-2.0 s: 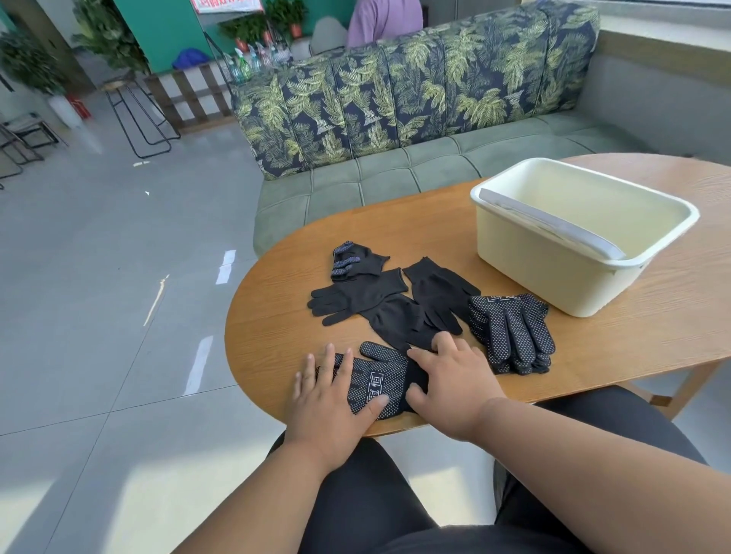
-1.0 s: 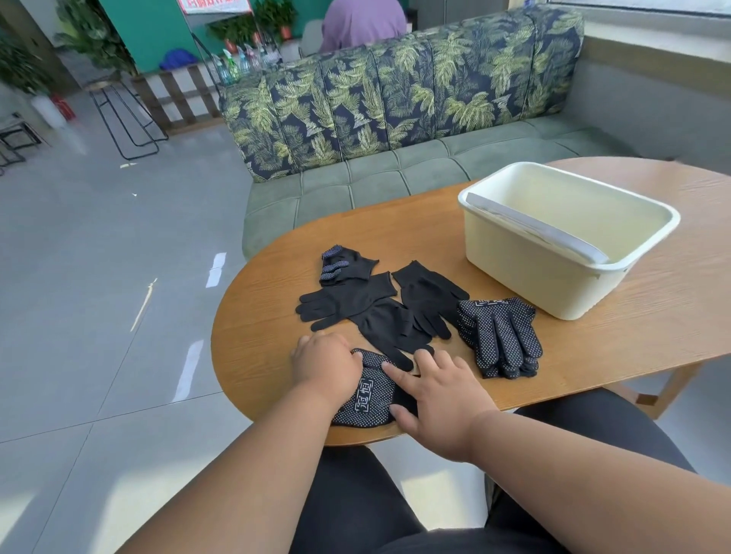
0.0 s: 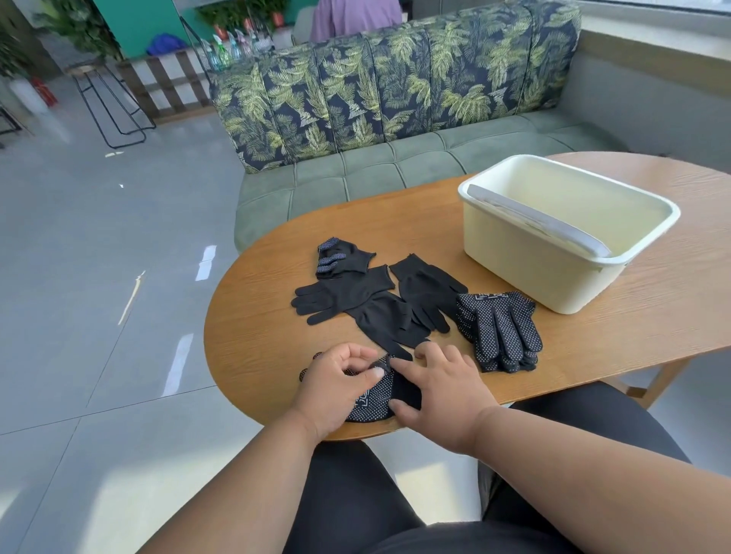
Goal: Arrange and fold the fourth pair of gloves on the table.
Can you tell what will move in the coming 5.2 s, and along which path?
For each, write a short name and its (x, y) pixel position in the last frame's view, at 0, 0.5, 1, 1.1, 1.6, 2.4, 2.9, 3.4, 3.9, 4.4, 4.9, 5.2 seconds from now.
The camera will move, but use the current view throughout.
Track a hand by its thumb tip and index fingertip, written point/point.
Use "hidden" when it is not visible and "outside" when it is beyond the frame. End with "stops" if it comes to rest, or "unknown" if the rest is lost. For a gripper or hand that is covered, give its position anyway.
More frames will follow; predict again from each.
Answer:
pair of black dotted gloves: (372, 397) (372, 380) (382, 387) (383, 384) (360, 392) (364, 393) (364, 392) (370, 391) (376, 387) (376, 392) (360, 380) (356, 382)
left hand: (381, 369)/(377, 356) (381, 378)/(384, 355) (382, 379)/(383, 345) (378, 377)/(378, 342) (321, 407)/(308, 419) (332, 408)/(328, 390) (341, 389)/(341, 395) (357, 387)/(346, 385) (388, 408)/(374, 371) (381, 400)/(375, 391) (347, 374)/(346, 391) (335, 370)/(308, 354)
right hand: (389, 396)/(393, 353) (389, 395)/(393, 353) (401, 395)/(392, 376) (401, 394)/(392, 376) (397, 392)/(392, 379) (393, 398)/(393, 374) (392, 398)/(393, 375) (394, 399)/(394, 375) (416, 414)/(402, 379) (397, 391)/(394, 379) (375, 376)/(382, 376) (370, 370)/(373, 345)

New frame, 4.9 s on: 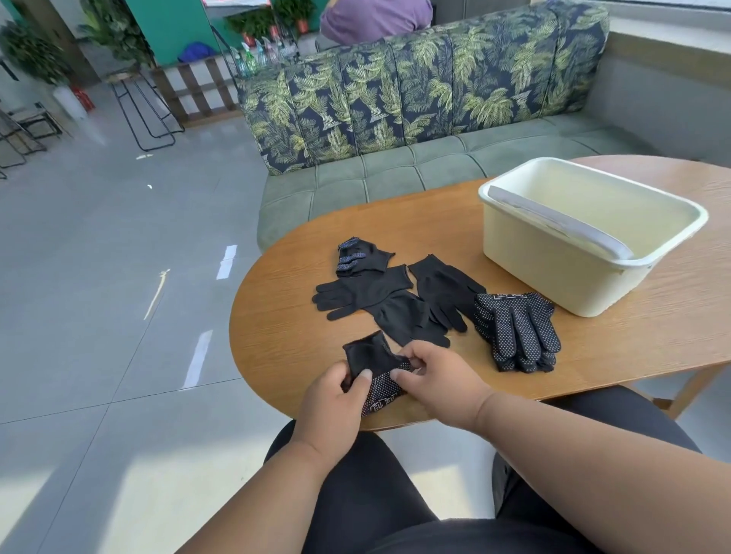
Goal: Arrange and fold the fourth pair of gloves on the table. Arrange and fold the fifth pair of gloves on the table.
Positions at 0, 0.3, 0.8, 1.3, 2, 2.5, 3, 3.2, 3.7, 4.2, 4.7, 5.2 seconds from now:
pair of black dotted gloves: (379, 371) (375, 374) (380, 373) (378, 374) (447, 336) (521, 309) (517, 313) (518, 313) (523, 310) stops
black glove with dotted palm: (405, 316) (405, 316) (405, 316) (405, 316) (405, 316) (405, 316) (405, 316) (405, 316) (405, 316) (392, 338) (387, 360) (366, 351)
left hand: (366, 367)/(365, 383) (354, 364)/(328, 347) (375, 376)/(370, 362) (370, 381)/(377, 372) (428, 346)/(421, 327) (394, 342)/(398, 338) (397, 349)/(403, 343) (396, 350)/(403, 343) (430, 371)/(434, 349) (386, 371)/(395, 372) (358, 339)/(350, 328) (325, 328)/(322, 334)
right hand: (392, 370)/(399, 370) (388, 364)/(390, 341) (395, 361)/(397, 356) (394, 383)/(391, 370) (461, 326)/(458, 323) (532, 300)/(533, 302) (534, 302)/(545, 295) (535, 298)/(550, 287) (489, 317)/(486, 313) (456, 343)/(450, 338) (436, 365)/(427, 346) (443, 360)/(444, 316)

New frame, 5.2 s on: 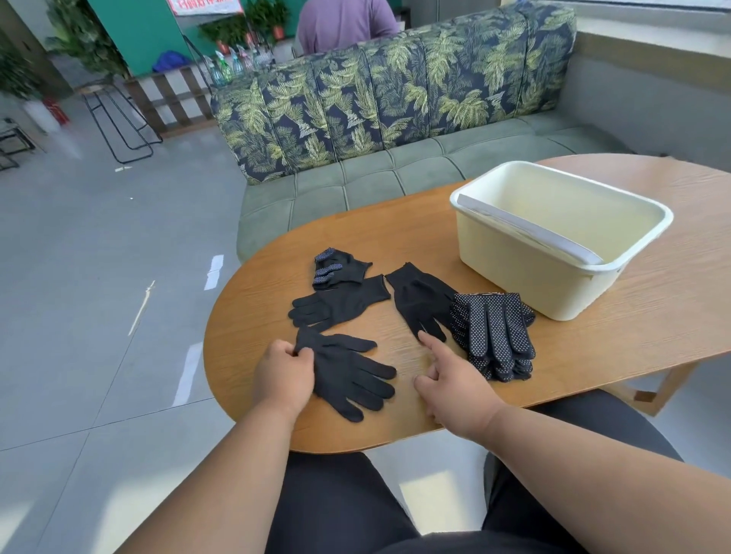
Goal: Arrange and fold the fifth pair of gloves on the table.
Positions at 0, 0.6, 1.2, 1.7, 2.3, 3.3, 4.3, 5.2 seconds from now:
black glove with dotted palm: (340, 370) (359, 389) (359, 389) (337, 398) (253, 329) (253, 346) (237, 348) (258, 349)
black glove: (338, 303) (340, 300) (369, 360) (369, 360) (368, 359) (354, 370) (363, 385) (352, 390)
left hand: (300, 346)/(297, 352) (357, 333)/(343, 315) (353, 404)/(360, 399) (315, 350)/(306, 338) (227, 320)/(235, 328) (218, 337)/(222, 332) (206, 336)/(214, 333) (230, 336)/(240, 337)
right hand: (420, 375)/(420, 328) (420, 376)/(419, 332) (416, 374)/(411, 336) (417, 377)/(407, 360) (418, 377)/(407, 362) (372, 398)/(370, 364) (402, 394)/(396, 393) (352, 415)/(345, 377)

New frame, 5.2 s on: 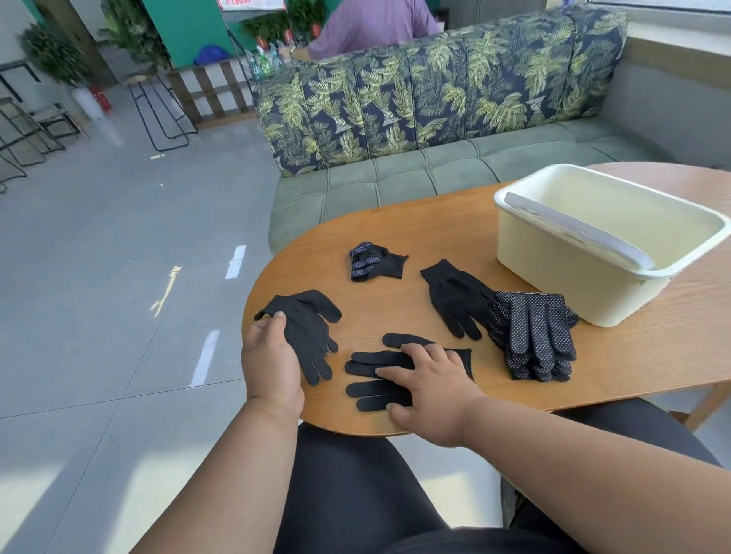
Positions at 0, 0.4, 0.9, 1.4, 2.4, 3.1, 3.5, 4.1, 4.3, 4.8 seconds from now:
black glove with dotted palm: (305, 328) (309, 330) (303, 327) (414, 366) (402, 372) stops
left hand: (278, 314)/(286, 316) (282, 313)/(290, 316) (277, 312)/(285, 319) (435, 382)/(428, 372) (350, 375)/(353, 384) (347, 365)/(349, 376) (349, 360)/(350, 372) (376, 389)/(370, 391) (371, 391)/(365, 400) (360, 341)/(355, 351)
right hand: (388, 399)/(380, 364) (382, 394)/(379, 364) (388, 385)/(387, 343) (451, 329)/(442, 352) (448, 349)/(439, 328) (447, 358)/(442, 327) (447, 360)/(438, 328) (446, 365)/(423, 352) (444, 368)/(423, 353) (449, 370)/(425, 343)

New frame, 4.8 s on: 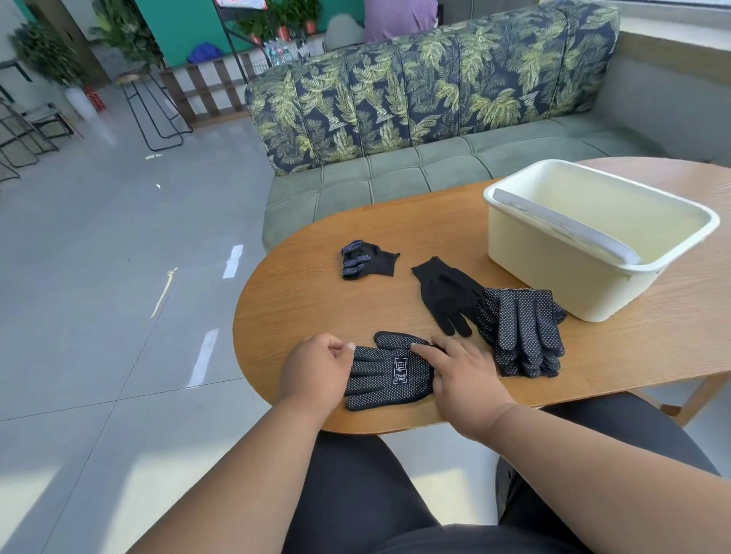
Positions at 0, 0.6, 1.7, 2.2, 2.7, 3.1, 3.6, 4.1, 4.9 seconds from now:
black glove with dotted palm: (394, 371) (394, 373) (396, 371) (396, 371) (399, 371) (400, 370) (396, 370) (399, 372) (411, 375)
left hand: (350, 340)/(346, 349) (348, 348)/(346, 355) (384, 332)/(381, 339) (377, 324)/(377, 329) (387, 328)/(385, 333) (382, 327)/(383, 319) (388, 324)/(388, 311) (400, 341)/(398, 330) (408, 357)/(415, 355)
right hand: (439, 367)/(416, 340) (436, 370)/(420, 343) (435, 370)/(421, 343) (436, 369)/(429, 339) (440, 370)/(435, 344) (442, 366)/(435, 345) (436, 372)/(418, 345) (440, 368)/(423, 344) (442, 369)/(430, 348)

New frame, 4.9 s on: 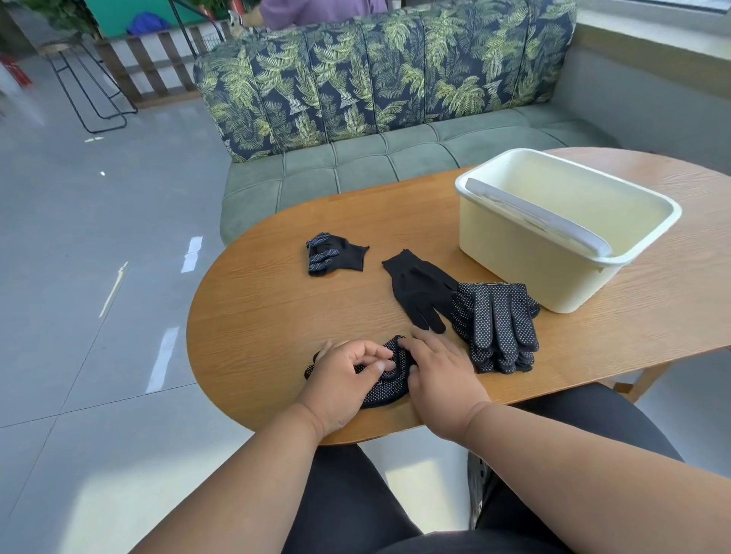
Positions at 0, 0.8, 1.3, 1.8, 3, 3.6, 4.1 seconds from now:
black glove with dotted palm: (385, 377) (384, 367) (383, 366) (365, 376) (367, 376) (370, 375) (373, 373)
left hand: (382, 358)/(389, 356) (389, 369)/(386, 333) (389, 371)/(388, 334) (319, 376)/(319, 346) (343, 396)/(323, 402) (343, 416)/(351, 376) (361, 374)/(360, 379)
right hand: (417, 369)/(404, 346) (420, 368)/(402, 340) (415, 375)/(396, 369) (399, 372)/(394, 365) stops

